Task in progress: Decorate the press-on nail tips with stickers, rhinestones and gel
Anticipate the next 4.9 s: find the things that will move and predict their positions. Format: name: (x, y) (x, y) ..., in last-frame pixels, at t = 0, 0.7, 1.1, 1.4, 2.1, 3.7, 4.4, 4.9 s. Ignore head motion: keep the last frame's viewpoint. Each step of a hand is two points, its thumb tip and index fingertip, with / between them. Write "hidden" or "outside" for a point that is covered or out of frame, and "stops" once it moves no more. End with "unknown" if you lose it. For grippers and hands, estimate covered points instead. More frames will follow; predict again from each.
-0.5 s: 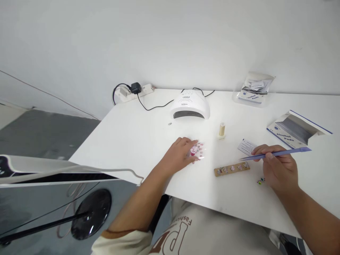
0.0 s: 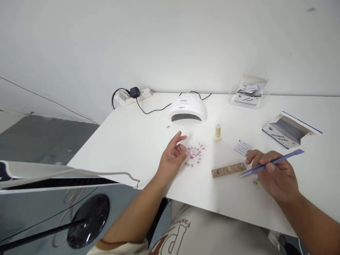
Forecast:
purple tweezers: (272, 164) (284, 179) (290, 180) (285, 187) (286, 190) (285, 191) (283, 180) (287, 194)
clear sheet of pink nail stickers: (195, 154) (243, 178) (238, 172) (237, 171) (237, 173) (238, 175) (239, 175) (240, 177)
left hand: (189, 152)/(183, 132) (236, 171)/(235, 165) (237, 168)/(240, 169) (237, 167)/(241, 170) (233, 166)/(240, 169) (233, 167)/(237, 172) (233, 170)/(239, 172) (234, 170)/(241, 172)
right hand: (268, 165)/(263, 165) (273, 182)/(270, 177) (279, 181)/(276, 177) (276, 193)/(273, 185) (274, 195)/(269, 193) (277, 197)/(268, 193) (281, 187)/(270, 182) (281, 200)/(275, 201)

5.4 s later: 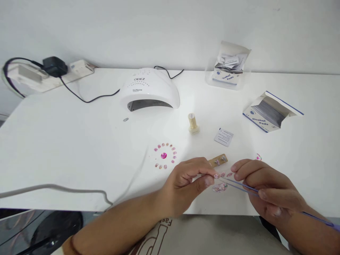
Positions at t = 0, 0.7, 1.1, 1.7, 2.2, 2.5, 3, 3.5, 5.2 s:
purple tweezers: (275, 200) (273, 188) (274, 187) (271, 189) (277, 187) (263, 173) (234, 171) (229, 168) (240, 164)
clear sheet of pink nail stickers: (221, 182) (221, 183) (222, 182) (220, 180) (216, 166) (170, 151) (172, 154) stops
wooden holder with jeweled nail tips: (214, 162) (214, 162) (214, 162) (214, 162) (214, 162) (214, 162) (205, 168) (205, 167) (208, 167)
left hand: (212, 179)/(222, 179) (213, 180)/(223, 181) (213, 180)/(223, 180) (212, 177)/(218, 169) (203, 166)/(203, 155) (162, 147)/(156, 134) (190, 181)/(192, 173) (192, 177)/(194, 173) outside
right hand: (268, 213)/(260, 202) (272, 195)/(258, 196) (271, 190)/(259, 189) (261, 190)/(246, 188) (268, 188)/(256, 190) (249, 171)/(242, 174) (221, 171)/(214, 176) (218, 169)/(211, 173) (236, 163)/(232, 163)

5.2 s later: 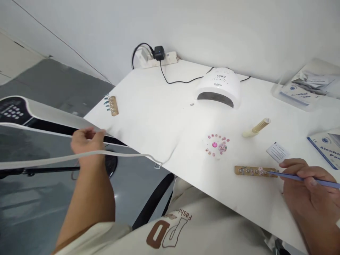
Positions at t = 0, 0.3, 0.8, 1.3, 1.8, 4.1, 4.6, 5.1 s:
purple tweezers: (313, 181) (318, 181) (335, 186) outside outside (331, 187) (301, 183) (291, 177)
wooden holder with green nail tips: (113, 106) (112, 105) (156, 113) (210, 102) (212, 100) (221, 99) stops
left hand: (106, 129)/(99, 126) (124, 110)/(117, 113) (152, 123)/(149, 122) (207, 110)/(202, 111) (206, 110)/(203, 109) (200, 205)/(206, 199) (240, 175)/(243, 165) (241, 171)/(244, 167)
right hand: (305, 179)/(300, 176) (310, 178)/(309, 178) (320, 181)/(312, 180) (334, 184)/(326, 182) (333, 184)/(328, 184) (305, 177)/(302, 178) (283, 176)/(278, 178) (274, 172)/(270, 173)

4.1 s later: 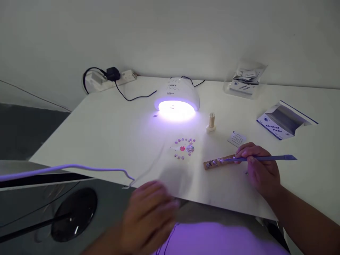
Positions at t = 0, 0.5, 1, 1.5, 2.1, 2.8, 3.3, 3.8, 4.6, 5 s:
purple tweezers: (262, 159) (245, 163) (241, 160) (240, 159) (239, 157) stops
left hand: (168, 216)/(173, 207) (206, 172)/(207, 162) (206, 167)/(208, 163) (207, 167)/(209, 164) (206, 167)/(208, 163) (206, 167)/(209, 163) (206, 167)/(209, 164) (206, 167)/(208, 163) (206, 171)/(209, 165) (205, 170)/(209, 166)
right hand: (247, 157)/(243, 158) (235, 161)/(230, 164) (230, 159)/(226, 162) (230, 159)/(226, 162) (231, 157)/(227, 159) stops

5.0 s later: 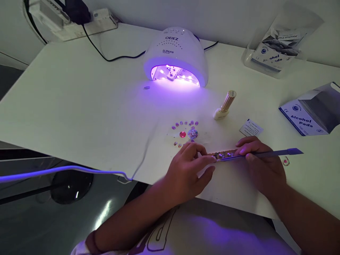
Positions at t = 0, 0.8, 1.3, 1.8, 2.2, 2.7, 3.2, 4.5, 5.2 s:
purple tweezers: (260, 154) (281, 152) (282, 151) (282, 150) (282, 149) (282, 148) (282, 150) (309, 152) outside
clear sheet of pink nail stickers: (192, 133) (192, 133) (192, 133) (192, 133) (192, 133) (192, 133) (192, 133) (194, 134) (264, 145)
left hand: (209, 165)/(216, 161) (211, 164)/(220, 162) (211, 163)/(220, 163) (212, 162)/(219, 163) (211, 162)/(217, 159) (211, 162)/(214, 163) (210, 165)/(215, 163) (189, 130)/(193, 112) (247, 136)/(251, 135)
right hand: (245, 153)/(240, 154) (271, 147)/(267, 150) (271, 146)/(266, 149) (271, 144)/(267, 147) (271, 145)/(268, 147) (270, 144)/(268, 147) (271, 145)/(268, 147) (301, 153)/(287, 152) outside

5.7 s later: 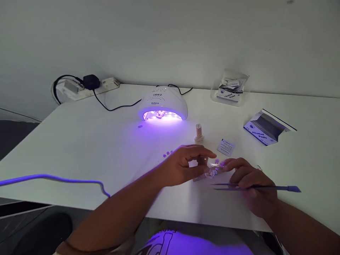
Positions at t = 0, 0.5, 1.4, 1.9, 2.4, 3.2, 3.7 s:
purple tweezers: (257, 188) (264, 196) (271, 199) (271, 199) (267, 199) (265, 197) (262, 194)
clear sheet of pink nail stickers: (214, 169) (219, 178) (220, 182) (220, 179) (219, 183) (218, 179) (220, 179)
left hand: (208, 168)/(215, 161) (214, 179)/(209, 179) (215, 182)/(209, 182) (211, 175)/(218, 170) (214, 180)/(216, 174) (215, 180)/(222, 165) (216, 178)/(218, 180)
right hand: (248, 192)/(238, 192) (250, 200)/(238, 199) (260, 205)/(249, 197) (254, 204)/(245, 197) (255, 203)/(245, 199) (255, 200)/(248, 197) (258, 200)/(251, 195)

